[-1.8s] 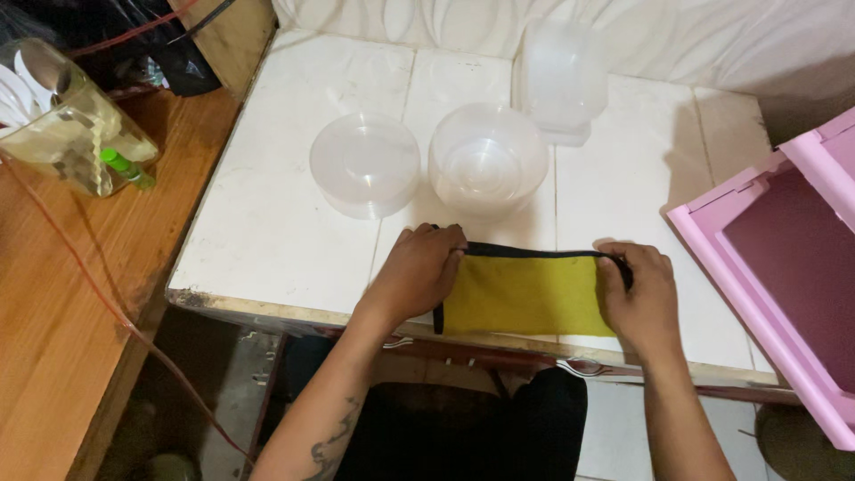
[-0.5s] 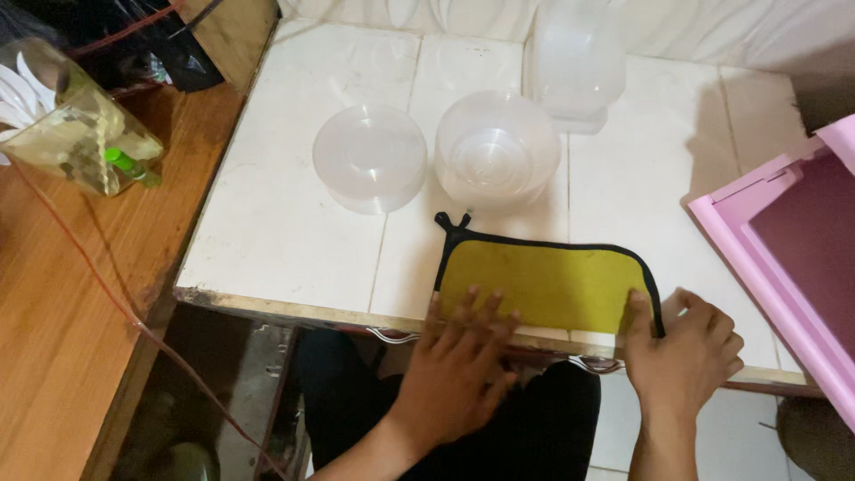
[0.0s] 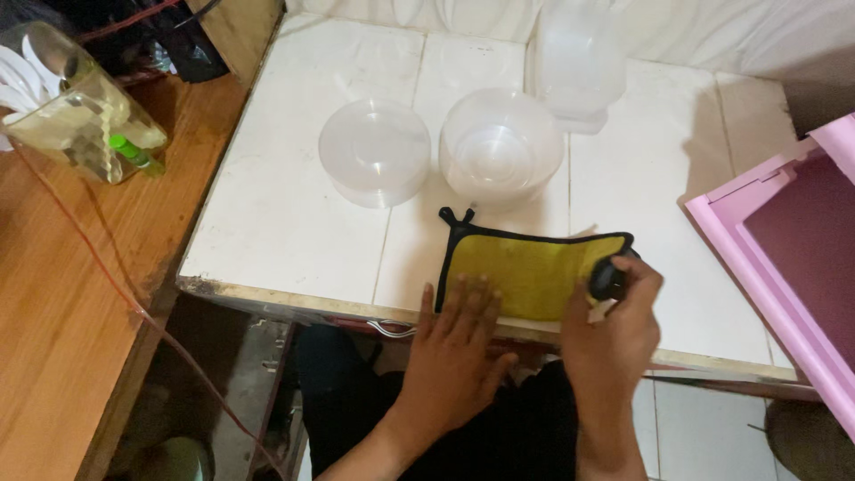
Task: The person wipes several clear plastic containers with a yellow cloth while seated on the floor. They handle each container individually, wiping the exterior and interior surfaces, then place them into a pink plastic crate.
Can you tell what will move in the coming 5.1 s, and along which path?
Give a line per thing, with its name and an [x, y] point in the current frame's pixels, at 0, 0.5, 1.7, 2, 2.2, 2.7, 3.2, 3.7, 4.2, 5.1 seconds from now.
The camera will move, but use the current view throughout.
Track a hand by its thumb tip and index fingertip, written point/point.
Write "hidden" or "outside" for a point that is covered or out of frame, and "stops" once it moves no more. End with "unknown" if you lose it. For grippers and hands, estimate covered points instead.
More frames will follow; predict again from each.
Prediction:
yellow cloth with black trim: [532, 274] [497, 267] [501, 268] [604, 278] [595, 268] [655, 268] [515, 305] [514, 310] [492, 328] [515, 296]
round clear plastic container: [502, 143] [502, 143] [502, 143] [502, 143] [502, 143] [507, 131] [484, 306] [482, 318] [468, 318] [480, 301]
left hand: [511, 358]/[497, 295] [449, 289]/[449, 260] [515, 283]/[503, 249] [588, 285]/[582, 238] [505, 210]/[515, 180] [514, 190]/[509, 189] [476, 286]/[493, 279] [473, 295]/[483, 296] [460, 294]/[484, 259] [428, 290]/[462, 253]
right hand: [576, 283]/[619, 261] [466, 307]/[470, 292] [495, 334]/[523, 293] [580, 295]/[596, 258] [622, 285]/[609, 248] [669, 287]/[676, 247] [490, 327]/[506, 279] [490, 342]/[508, 290] [462, 373]/[474, 306] [498, 314]/[505, 253]

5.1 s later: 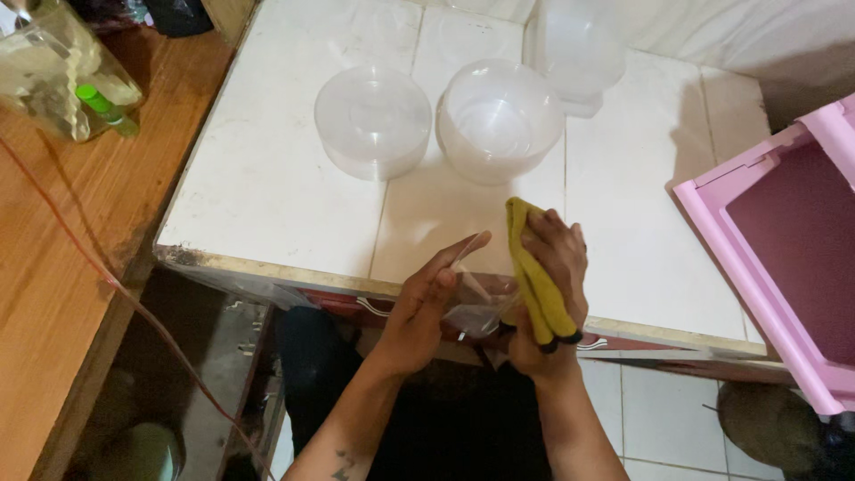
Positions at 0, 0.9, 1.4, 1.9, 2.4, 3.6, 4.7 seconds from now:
yellow cloth with black trim: [537, 278] [499, 326] [516, 327] [594, 309] [504, 343] [530, 358] [526, 345]
round clear plastic container: [492, 285] [489, 294] [505, 297] [515, 302] [506, 268] [535, 287] [487, 277]
left hand: [446, 271]/[476, 236] [458, 271]/[495, 256] [481, 281]/[511, 259] [458, 289]/[491, 252] [454, 276]/[485, 229] [474, 298]/[509, 245] [440, 281]/[448, 231]
right hand: [522, 296]/[526, 236] [471, 326]/[467, 307] [490, 330]/[490, 314] [590, 315]/[590, 271] [468, 361]/[474, 322] [503, 366]/[508, 350] [516, 361]/[534, 300]

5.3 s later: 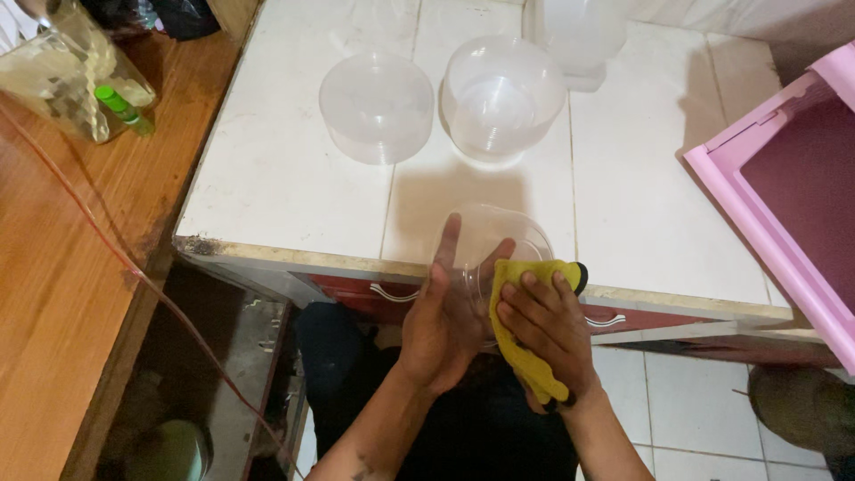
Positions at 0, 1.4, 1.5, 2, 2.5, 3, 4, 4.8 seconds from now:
yellow cloth with black trim: [525, 325] [511, 321] [508, 319] [502, 321] [507, 284] [511, 341] [553, 305] [615, 328]
round clear plastic container: [494, 267] [476, 271] [487, 272] [478, 272] [478, 279] [483, 257] [480, 287] [500, 260]
left hand: [434, 261]/[457, 217] [451, 280]/[443, 227] [452, 284]/[451, 230] [442, 281]/[442, 234] [456, 283]/[461, 239] [460, 279]/[443, 221] [450, 287]/[461, 236] [509, 310]/[513, 257]
right hand: [511, 341]/[502, 302] [497, 346]/[498, 286] [487, 346]/[485, 286] [483, 347]/[495, 287] [494, 305]/[492, 242] [497, 355]/[514, 294] [559, 301]/[542, 262] [624, 342]/[615, 291]

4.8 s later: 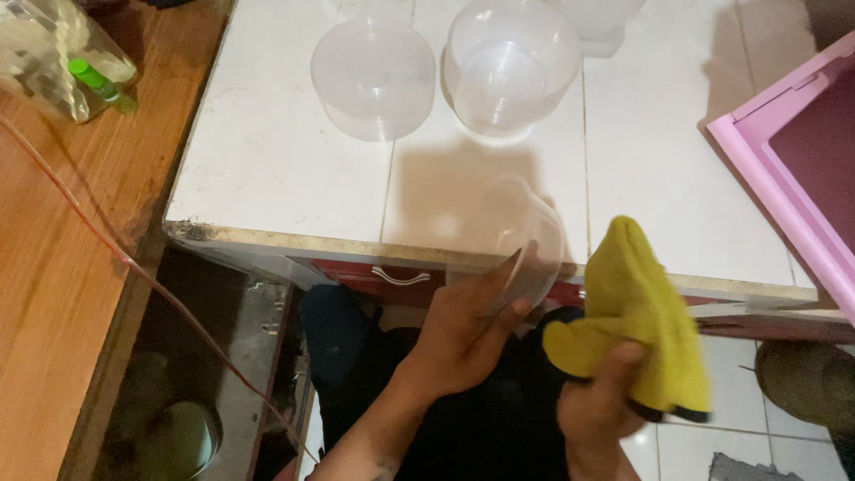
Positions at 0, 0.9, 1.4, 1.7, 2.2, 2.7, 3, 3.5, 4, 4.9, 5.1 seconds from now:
yellow cloth with black trim: [632, 321] [580, 272] [539, 302] [589, 257] [566, 186] outside outside outside outside outside outside
round clear plastic container: [508, 250] [512, 277] [503, 278] [509, 254] [504, 178] [563, 18] outside outside outside outside outside
left hand: [517, 304]/[522, 247] [473, 266]/[506, 250] [469, 261]/[501, 252] [454, 253]/[491, 233] [477, 162]/[488, 158] outside outside outside outside outside outside
right hand: [642, 337]/[632, 281] [577, 280]/[556, 224] [528, 332]/[519, 280] [572, 263]/[578, 217] [548, 192]/[560, 144] [602, 7]/outside outside [566, 5]/outside outside [561, 13]/outside [551, 11]/outside

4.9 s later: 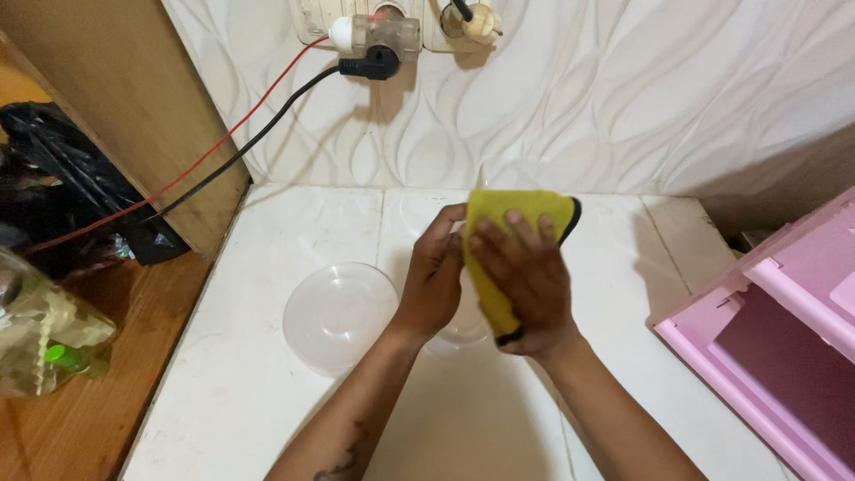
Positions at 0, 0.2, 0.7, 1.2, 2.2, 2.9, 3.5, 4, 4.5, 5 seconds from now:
yellow cloth with black trim: [505, 247] [507, 248] [558, 225] [534, 247] [536, 232] [528, 234] [541, 231] [509, 259] [503, 257] [519, 252]
round clear plastic container: [478, 251] [475, 256] [481, 219] [477, 200] [490, 206] [466, 196] [480, 212] [486, 203] [461, 188] [489, 239]
left hand: [468, 230]/[491, 213] [464, 231]/[486, 221] [418, 207]/[443, 191] [466, 230]/[462, 176] [443, 217]/[477, 182] [435, 210]/[444, 170] [450, 221]/[465, 186] [447, 220]/[464, 184] [417, 204]/[430, 166] [450, 219]/[478, 208]
right hand: [487, 287]/[488, 234] [480, 283]/[479, 232] [553, 229]/[548, 196] [514, 264]/[532, 201] [521, 263]/[535, 196] [519, 256]/[524, 199] [530, 251]/[548, 196] [490, 291]/[502, 226] [487, 286]/[503, 221] [500, 282]/[519, 219]

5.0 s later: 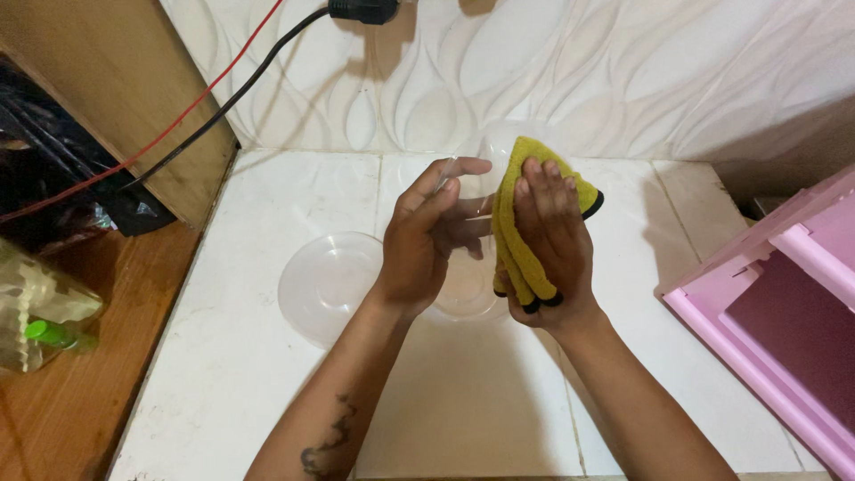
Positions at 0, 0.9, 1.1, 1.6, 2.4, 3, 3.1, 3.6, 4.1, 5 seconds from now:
yellow cloth with black trim: [524, 216] [569, 213] [562, 205] [559, 222] [552, 220] [478, 252] [465, 243] [463, 244] [464, 248] [519, 202]
round clear plastic container: [492, 203] [498, 210] [485, 194] [494, 215] [468, 214] [481, 148] [467, 138] [479, 161] [477, 157] [535, 195]
left hand: [449, 181]/[479, 169] [432, 175]/[453, 212] [403, 167]/[427, 209] [432, 174]/[447, 218] [388, 142]/[398, 196] [452, 224]/[417, 108] [421, 209]/[416, 108] [430, 220]/[439, 120] [431, 223]/[437, 116] [496, 213]/[505, 167]
right hand: [504, 249]/[524, 180] [552, 217]/[556, 157] [552, 217]/[563, 159] [548, 245]/[547, 183] [580, 181]/[538, 174] [464, 261]/[468, 228] [466, 261]/[453, 220] [447, 281]/[439, 223] [441, 291]/[435, 230] [492, 249]/[519, 185]

